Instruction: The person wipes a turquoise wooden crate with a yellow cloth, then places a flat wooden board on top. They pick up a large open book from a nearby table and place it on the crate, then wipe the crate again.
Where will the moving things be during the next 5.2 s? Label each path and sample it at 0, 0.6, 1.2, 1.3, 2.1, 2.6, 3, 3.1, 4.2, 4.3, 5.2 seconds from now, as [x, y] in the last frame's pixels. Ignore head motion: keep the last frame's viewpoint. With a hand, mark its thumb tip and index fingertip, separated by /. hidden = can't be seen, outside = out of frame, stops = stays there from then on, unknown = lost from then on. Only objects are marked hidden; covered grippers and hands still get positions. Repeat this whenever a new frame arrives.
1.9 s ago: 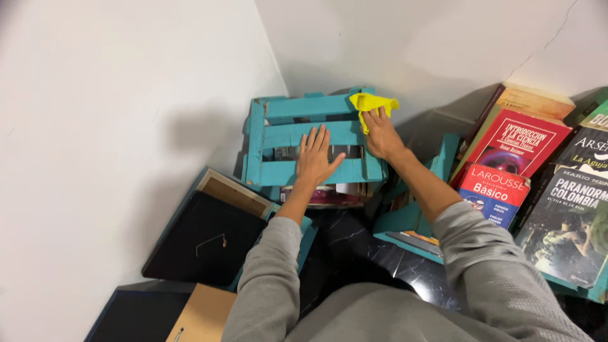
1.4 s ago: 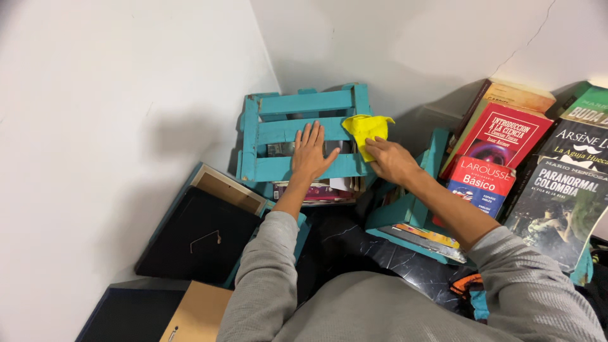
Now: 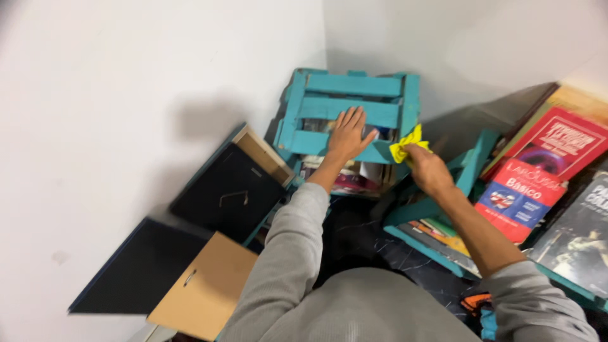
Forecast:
yellow cloth: [407, 145] [372, 150] [301, 107] [301, 97] [301, 90] [304, 109] [301, 134] [308, 148] [378, 152] [364, 140] [378, 136]
left hand: [377, 134]/[365, 114] [378, 134]/[379, 121] [296, 106]/[291, 87] [294, 102]/[290, 79] [310, 106]/[307, 87] [306, 118]/[311, 107] [303, 136]/[311, 127] [306, 144]/[315, 138] [377, 155]/[388, 147] [360, 145]/[368, 136] [374, 133]/[379, 123]
right hand: [410, 161]/[402, 147] [385, 136]/[379, 132] [331, 133]/[336, 117] [325, 135]/[335, 116] [326, 135]/[335, 109] [328, 136]/[338, 109] [328, 137]/[337, 109] [330, 136]/[337, 109] [408, 153]/[406, 133] stops

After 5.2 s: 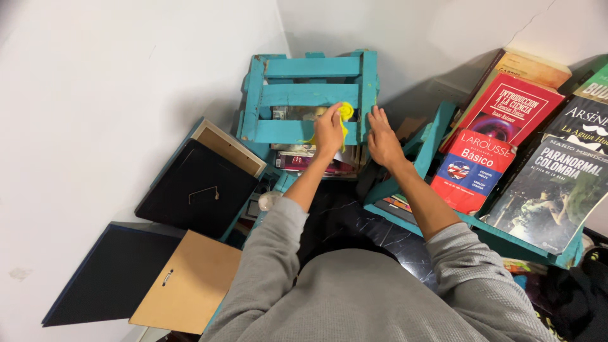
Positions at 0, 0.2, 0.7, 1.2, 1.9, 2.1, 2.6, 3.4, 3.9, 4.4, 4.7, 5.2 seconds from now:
yellow cloth: [342, 118] [358, 123] [357, 129] [355, 138] [346, 150] [342, 146] [344, 145] [376, 103] [361, 119] [381, 96] [392, 80] [369, 89]
left hand: [338, 114]/[342, 103] [355, 113]/[361, 105] [352, 121]/[359, 113] [348, 133]/[356, 128] [343, 133]/[348, 126] [335, 130]/[337, 122] [341, 135]/[335, 123] [349, 107]/[352, 100] [355, 110]/[355, 103] [338, 104]/[335, 93] [345, 109]/[340, 97] [345, 110]/[340, 98]
right hand: [371, 131]/[369, 112] [370, 131]/[368, 111] [369, 131]/[367, 111] [370, 130]/[368, 111] [358, 130]/[354, 118] [350, 138]/[350, 124] [344, 123]/[350, 119] [405, 105]/[404, 97] [366, 126]/[374, 102] [390, 96]/[396, 95] [395, 87]/[405, 88] [365, 98]/[381, 89]

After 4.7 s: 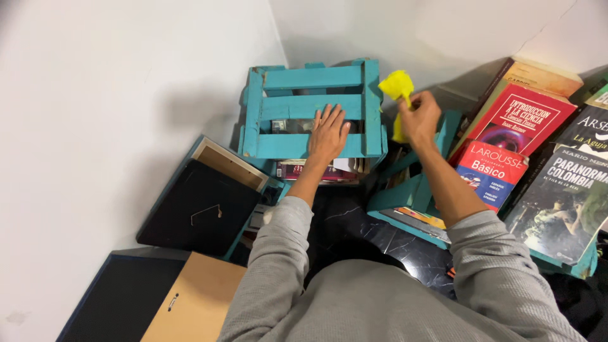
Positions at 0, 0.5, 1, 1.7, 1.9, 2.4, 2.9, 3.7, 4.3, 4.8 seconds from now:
yellow cloth: [398, 93] [374, 103] [382, 86] [392, 76] [388, 87] [372, 126] [373, 124] [358, 98] [365, 162] [353, 139]
left hand: [350, 124]/[344, 111] [350, 124]/[344, 112] [348, 124]/[343, 113] [342, 117]/[339, 110] [340, 107]/[340, 100] [354, 90]/[366, 107] [364, 110]/[359, 101] [339, 135]/[322, 108] [333, 132]/[325, 111] [327, 139]/[316, 117]
right hand: [401, 100]/[411, 101] [370, 112]/[386, 101] [386, 93]/[391, 87] [394, 71]/[400, 60] [389, 84]/[393, 73] [383, 113]/[374, 105] [373, 125]/[380, 113] [370, 106]/[363, 93] [380, 163]/[367, 157] [358, 139]/[360, 131]

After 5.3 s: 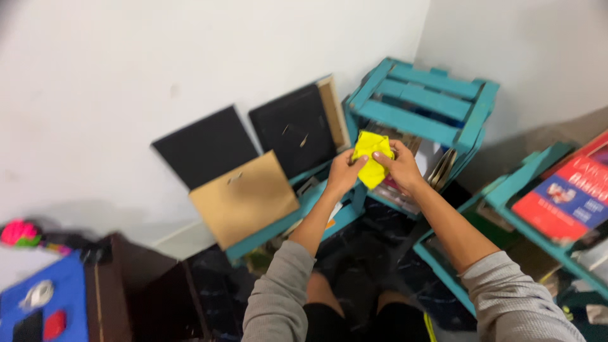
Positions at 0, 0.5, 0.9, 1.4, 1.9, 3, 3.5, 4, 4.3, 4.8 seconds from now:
yellow cloth: [371, 158] [352, 189] [376, 179] [296, 240] outside [97, 334] [128, 323] [88, 326] [87, 334] [87, 334]
left hand: [371, 156]/[364, 150] [339, 190]/[334, 185] [356, 172]/[350, 155] [169, 271]/[193, 223] outside outside outside outside outside outside
right hand: [372, 153]/[379, 143] [355, 196]/[364, 183] [395, 152]/[385, 154] [217, 267]/[246, 241] outside outside/[33, 312] [61, 323]/[88, 296] outside/[8, 289] outside outside

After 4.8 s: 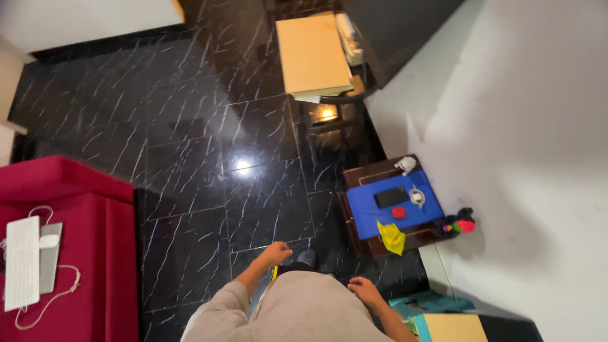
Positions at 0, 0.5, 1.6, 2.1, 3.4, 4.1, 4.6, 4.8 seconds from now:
large flat wooden board: [313, 54] [313, 54] [312, 50] [310, 49] [301, 39] [354, 134] [411, 338] outside
left hand: [292, 251]/[290, 252] [264, 228]/[260, 239] [289, 71]/[278, 75] [288, 61]/[285, 65] [270, 49]/[265, 39] [322, 123]/[325, 110] [395, 287]/[412, 265] outside/[431, 337]
right hand: [348, 286]/[347, 282] [335, 251]/[334, 253] [341, 71]/[345, 69] [329, 63]/[340, 57] [322, 62]/[341, 56] [355, 166]/[383, 186] outside outside

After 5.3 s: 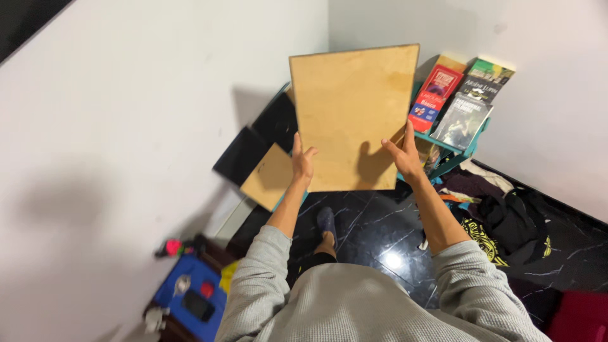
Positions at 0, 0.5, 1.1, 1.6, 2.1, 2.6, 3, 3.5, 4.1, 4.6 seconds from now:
large flat wooden board: [351, 119] [358, 29] outside outside [351, 2] outside outside outside hidden hidden
left hand: [319, 146]/[300, 131] [327, 67]/[310, 49] [330, 27]/[316, 7] [323, 39]/[311, 20] [322, 37]/[310, 19] [326, 30]/[311, 12] [325, 36]/[310, 22] [321, 31]/[321, 13] [294, 227]/[284, 219] [342, 336]/[338, 335]
right hand: [384, 140]/[408, 119] [381, 53]/[405, 33] [373, 20]/[399, 2] [371, 27]/[393, 9] [367, 36]/[389, 17] [366, 33]/[386, 11] [365, 31]/[387, 14] [359, 37]/[367, 15] [313, 204]/[304, 206] [310, 295]/[304, 298]

